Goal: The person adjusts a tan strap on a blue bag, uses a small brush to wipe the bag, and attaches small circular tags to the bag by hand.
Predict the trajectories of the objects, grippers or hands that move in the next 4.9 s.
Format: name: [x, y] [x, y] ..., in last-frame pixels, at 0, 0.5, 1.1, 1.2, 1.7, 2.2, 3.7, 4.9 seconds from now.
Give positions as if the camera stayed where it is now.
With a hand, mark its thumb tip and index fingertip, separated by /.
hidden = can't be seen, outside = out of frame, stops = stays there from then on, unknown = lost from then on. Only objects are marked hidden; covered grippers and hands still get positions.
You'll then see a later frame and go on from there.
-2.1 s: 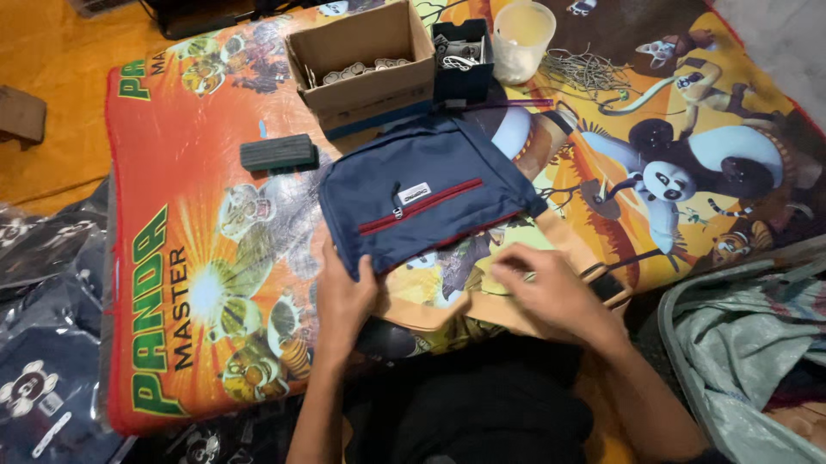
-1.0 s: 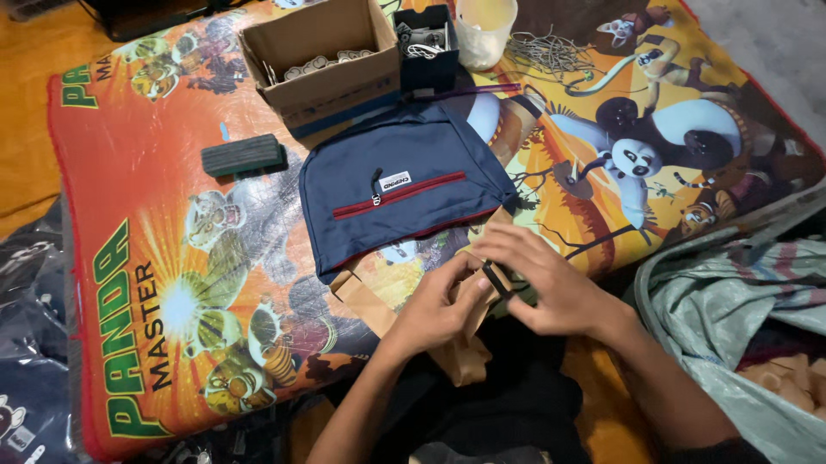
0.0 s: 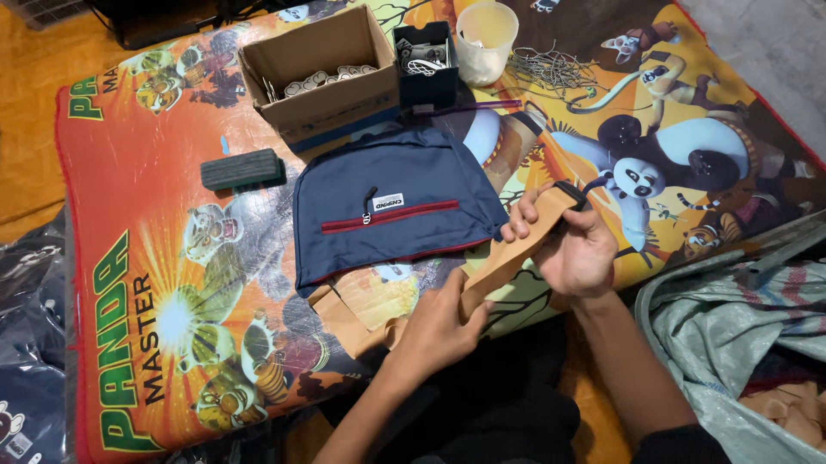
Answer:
blue bag with red zipper: [394, 202] [394, 202] [394, 202] [394, 202] [394, 202] [394, 202] [408, 216] [402, 218]
tan strap with black buckle: [490, 273] [485, 282] [490, 285] [491, 291] [495, 284] [447, 297] [422, 306] [444, 268]
left hand: [490, 311]/[469, 298] [453, 300]/[466, 266] [452, 338]/[451, 325] [450, 335]/[442, 323] [448, 325]/[440, 308] [367, 341]/[376, 312] [357, 328]/[367, 300] [371, 281]/[376, 301]
right hand: [571, 220]/[543, 193] [568, 225]/[539, 197] [575, 215]/[551, 195] [583, 214]/[557, 193] [605, 189]/[572, 189] [518, 257]/[519, 231] [470, 329]/[474, 277] [496, 252]/[496, 222]

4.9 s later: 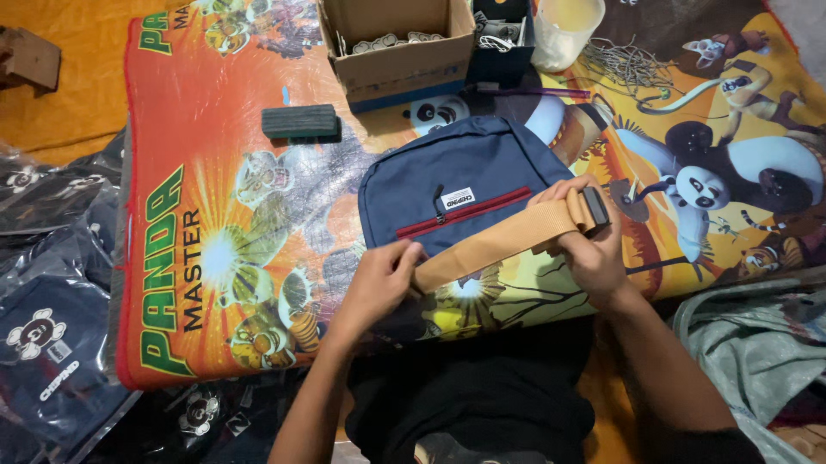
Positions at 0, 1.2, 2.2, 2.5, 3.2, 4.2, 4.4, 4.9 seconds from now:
blue bag with red zipper: [462, 187] [476, 191] [485, 192] [488, 194] [473, 197] [467, 218] [468, 221] [477, 227]
tan strap with black buckle: [497, 242] [456, 281] hidden hidden hidden hidden hidden hidden
left hand: [420, 246]/[420, 266] [448, 257]/[430, 259] [426, 278]/[418, 247] [429, 279]/[421, 245] [408, 260]/[421, 215] [457, 258]/[469, 202] [450, 257]/[468, 205] [433, 228]/[418, 184]
right hand: [554, 234]/[560, 204] [475, 274]/[474, 258] [491, 249]/[495, 249] [501, 243]/[505, 249] [516, 288]/[519, 287] [478, 274]/[475, 204] [477, 260]/[456, 200] [456, 266]/[473, 209]

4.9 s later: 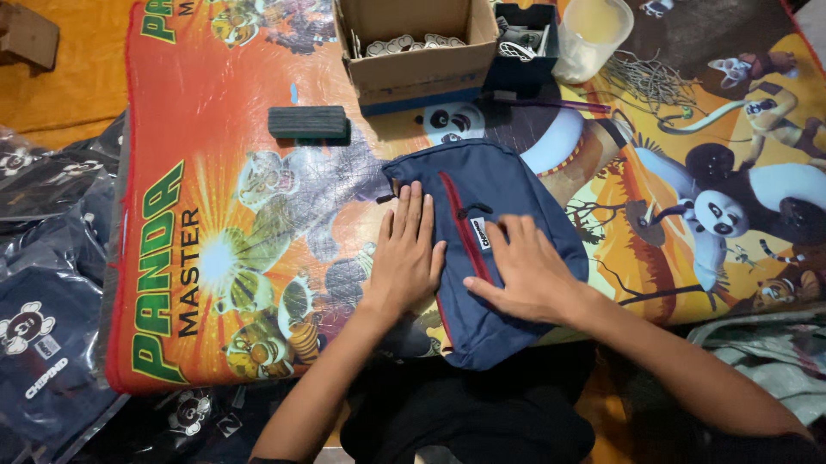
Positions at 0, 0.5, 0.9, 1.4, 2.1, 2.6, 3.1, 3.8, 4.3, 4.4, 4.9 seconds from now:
blue bag with red zipper: [490, 245] [492, 251] [490, 251] [484, 257] [480, 257] stops
purple toothbrush: [552, 103] [552, 103] [543, 97] [480, 204] [461, 188] [463, 179] [463, 211] [469, 192] [466, 192] [468, 192] [464, 225]
left hand: [445, 243]/[430, 197] [430, 247]/[440, 187] [430, 248]/[440, 188] [411, 209]/[396, 201] [405, 187]/[402, 190] [405, 190]/[399, 193] [405, 191]/[397, 192] [406, 192]/[398, 192] [410, 191]/[400, 191] [412, 193]/[403, 190] [404, 213]/[404, 193]
right hand: [466, 284]/[486, 225] [451, 283]/[444, 217] [551, 126]/[551, 95] [493, 203]/[491, 193] [472, 186]/[475, 187] [473, 178]/[480, 191] [472, 203]/[483, 212] [485, 191]/[492, 200] [483, 192]/[486, 198] [486, 195]/[486, 196] [481, 225]/[486, 233]

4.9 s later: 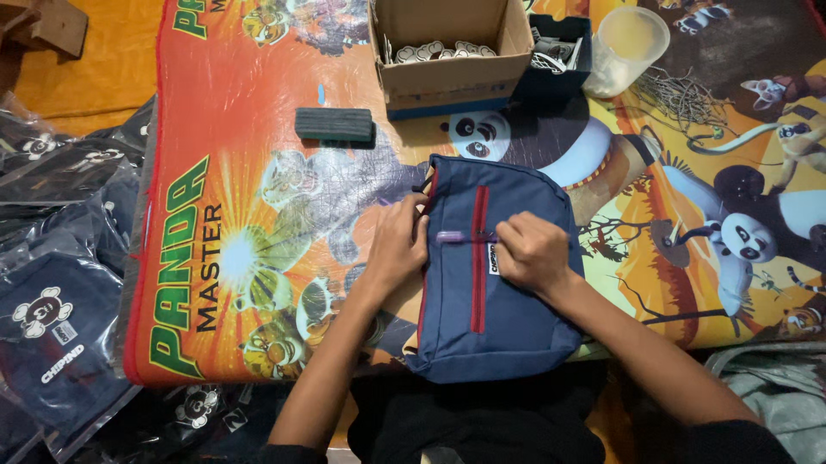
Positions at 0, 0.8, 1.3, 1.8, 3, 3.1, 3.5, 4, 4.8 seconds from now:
blue bag with red zipper: [497, 271] [498, 266] [498, 267] [498, 266] [487, 257] stops
purple toothbrush: [488, 237] [478, 283] [477, 299] [475, 294] [508, 324] [480, 330] [584, 311] [605, 304] [559, 296]
left hand: [427, 221]/[429, 201] [421, 253]/[420, 230] [422, 251]/[417, 234] [418, 280]/[420, 258] [455, 295]/[478, 274] [454, 294]/[478, 274] [455, 296]/[477, 276] [462, 298]/[480, 277] [515, 333]/[513, 252]
right hand: [504, 237]/[510, 247] [495, 279]/[499, 286] [495, 292]/[499, 298] [493, 303]/[498, 310] [528, 325]/[517, 313] [503, 334]/[494, 324] [605, 306]/[614, 302] [631, 321]/[633, 311] [576, 314]/[578, 304]

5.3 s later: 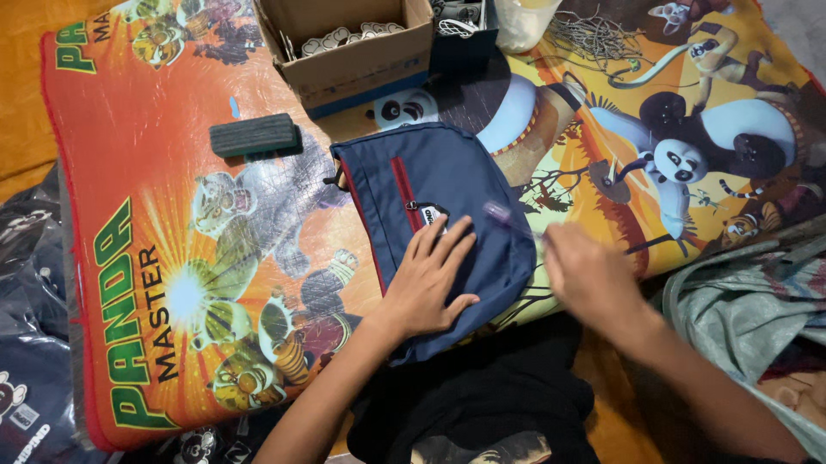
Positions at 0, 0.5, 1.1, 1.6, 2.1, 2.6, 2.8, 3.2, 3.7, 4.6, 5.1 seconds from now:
purple toothbrush: [529, 233] [540, 283] [530, 269] [536, 243] [519, 182] [465, 144] [408, 149] [470, 137] [483, 154] [467, 138] [416, 146]
left hand: [478, 304]/[473, 236] [486, 302]/[475, 237] [489, 301]/[491, 239] [487, 278]/[497, 248] [481, 287]/[495, 232] [482, 292]/[500, 241] [481, 292]/[499, 243] [481, 292]/[499, 243] [481, 289]/[496, 241] [420, 275]/[385, 232] [375, 258]/[363, 231]
right hand: [551, 251]/[545, 241] [553, 303]/[560, 304] [532, 284]/[540, 278] [546, 260]/[552, 257] [529, 193]/[543, 197] [482, 147]/[476, 134] [430, 153]/[422, 144] [491, 141]/[483, 125] [502, 161]/[496, 146] [480, 144]/[481, 139] [433, 154]/[427, 145]

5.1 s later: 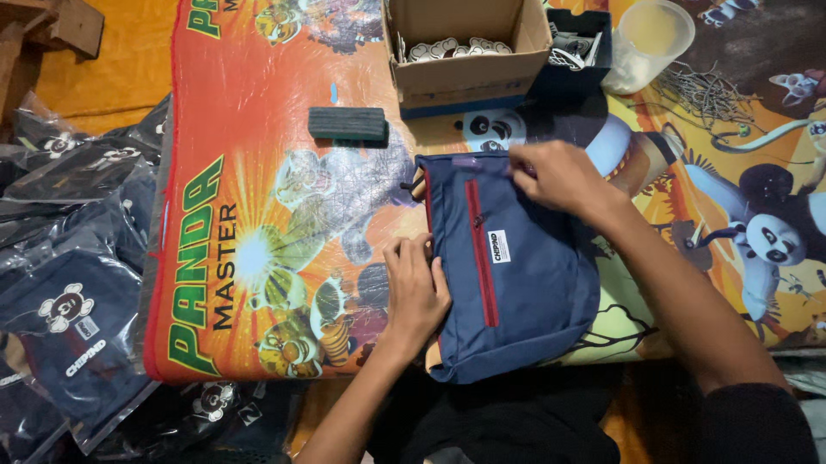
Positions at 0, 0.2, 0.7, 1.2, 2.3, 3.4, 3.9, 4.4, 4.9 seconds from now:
blue bag with red zipper: [507, 262] [502, 260] [515, 271] [512, 269] [515, 275] [512, 238] [515, 266] [517, 263] [512, 259]
purple toothbrush: [501, 165] [484, 209] [523, 355] [598, 263] [590, 289] [617, 163] [539, 218] [509, 215] [499, 245]
left hand: [437, 264]/[434, 236] [435, 262]/[433, 234] [455, 276]/[484, 246] [524, 303]/[536, 263] [523, 315]/[528, 267] [467, 229]/[461, 216] [465, 250]/[448, 241] [454, 236]/[443, 238] [440, 231]/[434, 233]
right hand: [517, 177]/[512, 166] [498, 220]/[494, 213] [548, 366]/[547, 358] [619, 274]/[614, 271] [620, 316]/[598, 279] [581, 199]/[605, 183] [551, 232]/[548, 221] [521, 218]/[521, 214] [514, 242]/[525, 256]

